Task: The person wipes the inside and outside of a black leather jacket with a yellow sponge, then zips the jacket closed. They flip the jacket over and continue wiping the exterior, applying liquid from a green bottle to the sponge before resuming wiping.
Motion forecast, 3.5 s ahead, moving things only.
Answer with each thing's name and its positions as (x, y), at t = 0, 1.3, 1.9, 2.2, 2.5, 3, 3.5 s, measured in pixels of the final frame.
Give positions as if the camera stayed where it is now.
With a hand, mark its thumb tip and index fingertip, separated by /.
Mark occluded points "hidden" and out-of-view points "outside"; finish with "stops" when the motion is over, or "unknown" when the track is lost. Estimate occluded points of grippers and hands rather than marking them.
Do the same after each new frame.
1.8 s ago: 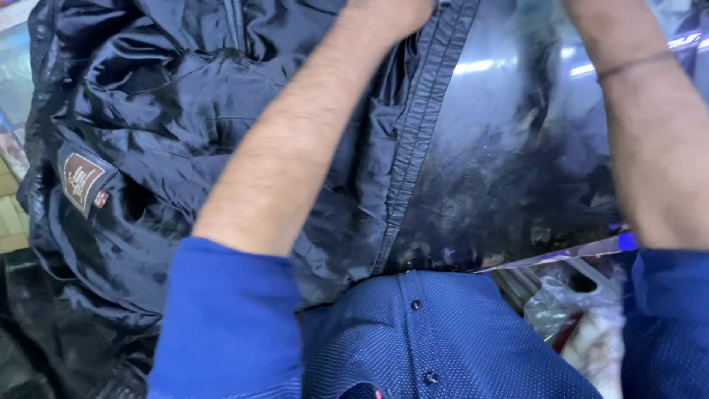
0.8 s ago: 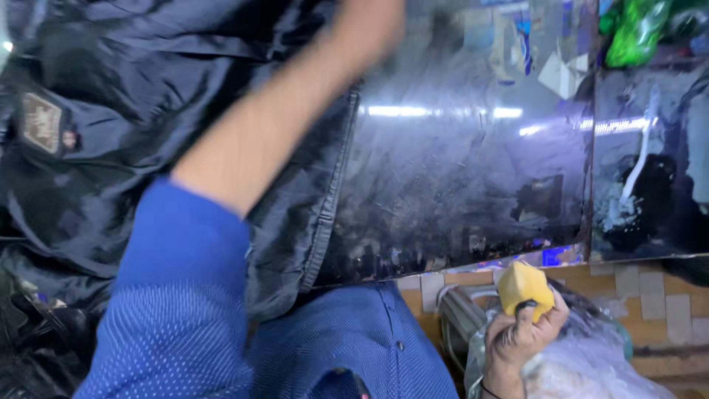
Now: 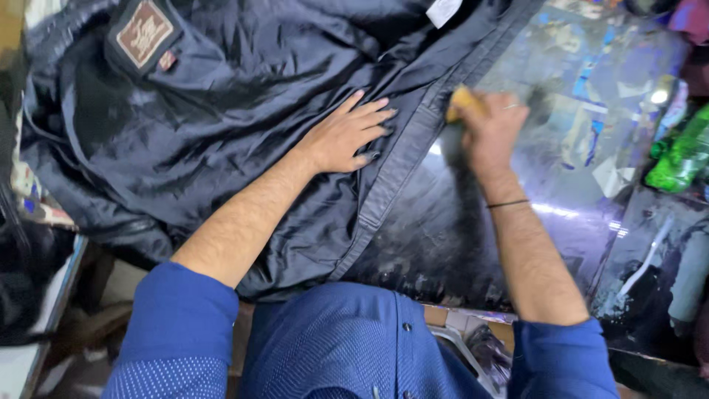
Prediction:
black leather jacket: (244, 105) (235, 129) (225, 127) (225, 125) (226, 128) (237, 119) (243, 114)
yellow sponge: (461, 104) (421, 153) (375, 201) (378, 214) (384, 229) (365, 201) (386, 186)
left hand: (365, 159)/(384, 133) (334, 213)/(352, 195) (327, 230)/(334, 205) (328, 229)/(334, 204) (325, 230)/(332, 206) (321, 228)/(330, 207) (319, 225)/(327, 206)
right hand: (449, 127)/(440, 113) (421, 173)/(407, 166) (389, 205)/(379, 198) (389, 227)/(379, 220) (390, 239)/(385, 232) (382, 205)/(378, 200) (385, 213)/(385, 205)

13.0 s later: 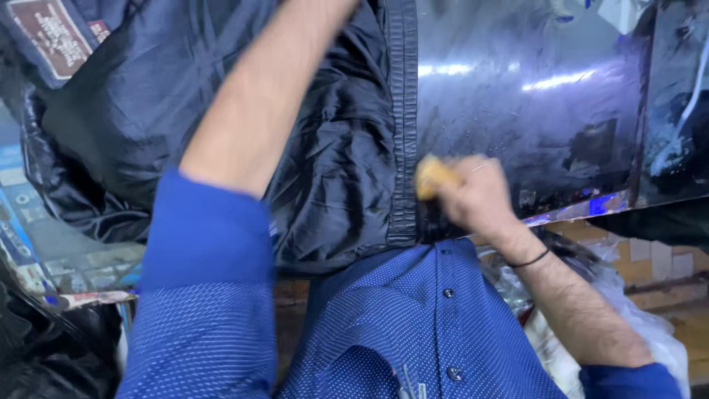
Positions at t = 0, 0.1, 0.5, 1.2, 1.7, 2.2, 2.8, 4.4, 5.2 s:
black leather jacket: hidden (206, 111) (229, 120) (232, 137) (266, 159) (269, 168) (255, 156) (329, 117) outside
yellow sponge: (434, 177) (479, 156) (454, 173) (449, 187) (413, 232) (443, 205) (607, 144) (604, 152) hidden
right hand: (438, 190)/(430, 181) (464, 177)/(467, 162) (454, 197)/(446, 185) (466, 202)/(451, 191) (427, 222)/(418, 218) (449, 223)/(432, 215) (576, 158)/(610, 140) (487, 115)/(466, 109) unknown

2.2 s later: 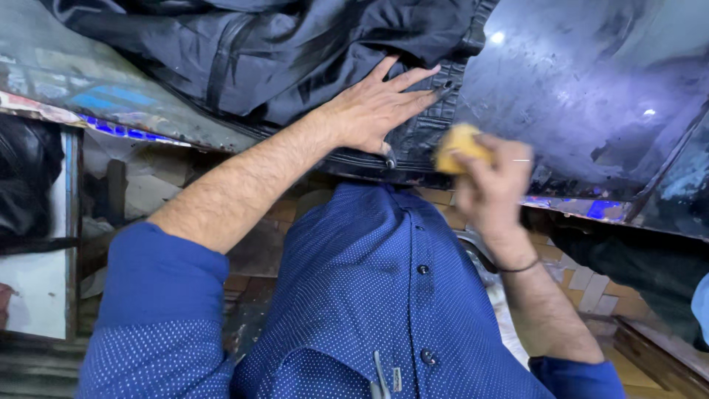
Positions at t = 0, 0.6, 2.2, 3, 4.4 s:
black leather jacket: (288, 39) (280, 10) (377, 5) hidden outside
yellow sponge: (461, 149) (643, 146) (635, 153) hidden (671, 179)
left hand: (385, 160)/(436, 92) (344, 143)/(361, 118) (145, 149)/(148, 133) unknown
right hand: (456, 172)/(443, 156) (603, 152)/(646, 144) (537, 77)/(518, 64) unknown

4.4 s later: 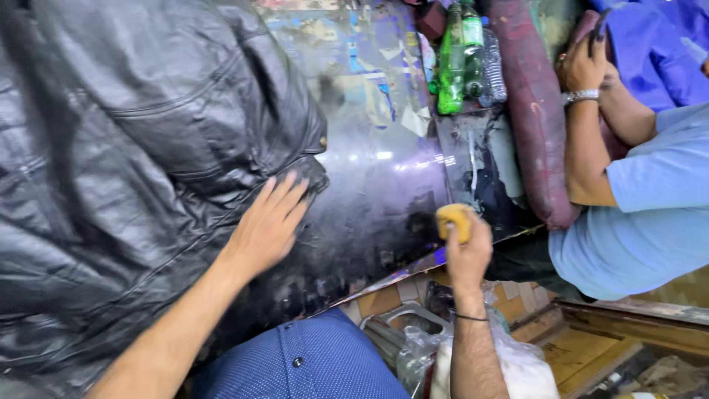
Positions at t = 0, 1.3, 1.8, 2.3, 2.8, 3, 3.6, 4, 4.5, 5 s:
black leather jacket: (127, 166) (33, 148) (37, 133) (37, 139) (34, 148) (38, 150) (41, 151) (39, 150) (34, 153) (26, 166)
yellow sponge: (453, 222) (441, 228) (293, 178) (277, 199) (248, 205) (256, 205) (308, 202) (294, 202) (295, 204) (266, 197)
left hand: (286, 234)/(299, 203) (265, 236)/(276, 208) (271, 222)/(257, 174) (255, 235)/(249, 187) (241, 251)/(227, 196) (241, 251)/(229, 197) (233, 261)/(229, 216) (232, 262)/(230, 218) (229, 264)/(228, 218) (212, 278)/(202, 219)
right hand: (452, 227)/(466, 215) (434, 223)/(443, 212) (314, 186)/(304, 175) (305, 197)/(297, 191) (266, 214)/(262, 210) (280, 208)/(271, 203) (316, 217)/(311, 212) (299, 216)/(292, 208) (298, 224)/(292, 214) (247, 230)/(246, 227)

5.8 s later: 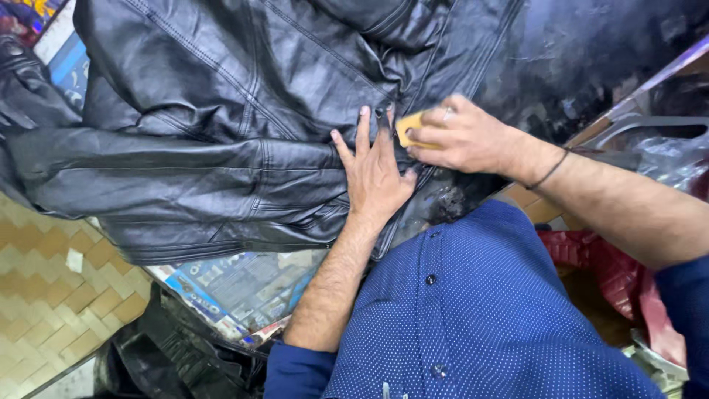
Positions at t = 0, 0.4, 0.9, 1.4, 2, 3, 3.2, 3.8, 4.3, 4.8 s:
black leather jacket: (255, 94) (255, 97) (270, 126) (275, 122) (281, 133) (276, 120) (282, 113) (304, 104) (313, 115) (319, 117)
yellow sponge: (413, 131) (480, 91) (401, 138) (440, 138) (391, 176) (462, 115) outside outside outside outside
left hand: (413, 173)/(386, 115) (403, 198)/(392, 165) (408, 210)/(375, 163) (407, 210)/(383, 175) (398, 224)/(359, 181) (389, 229)/(356, 185) (385, 232)/(353, 188) (382, 232)/(352, 204) (381, 232)/(352, 207) (388, 226)/(361, 200)
right hand: (440, 117)/(449, 110) (467, 116)/(465, 115) (418, 142)/(413, 144) (456, 148)/(446, 146) (405, 180)/(394, 177) (474, 113)/(471, 112) outside outside outside outside

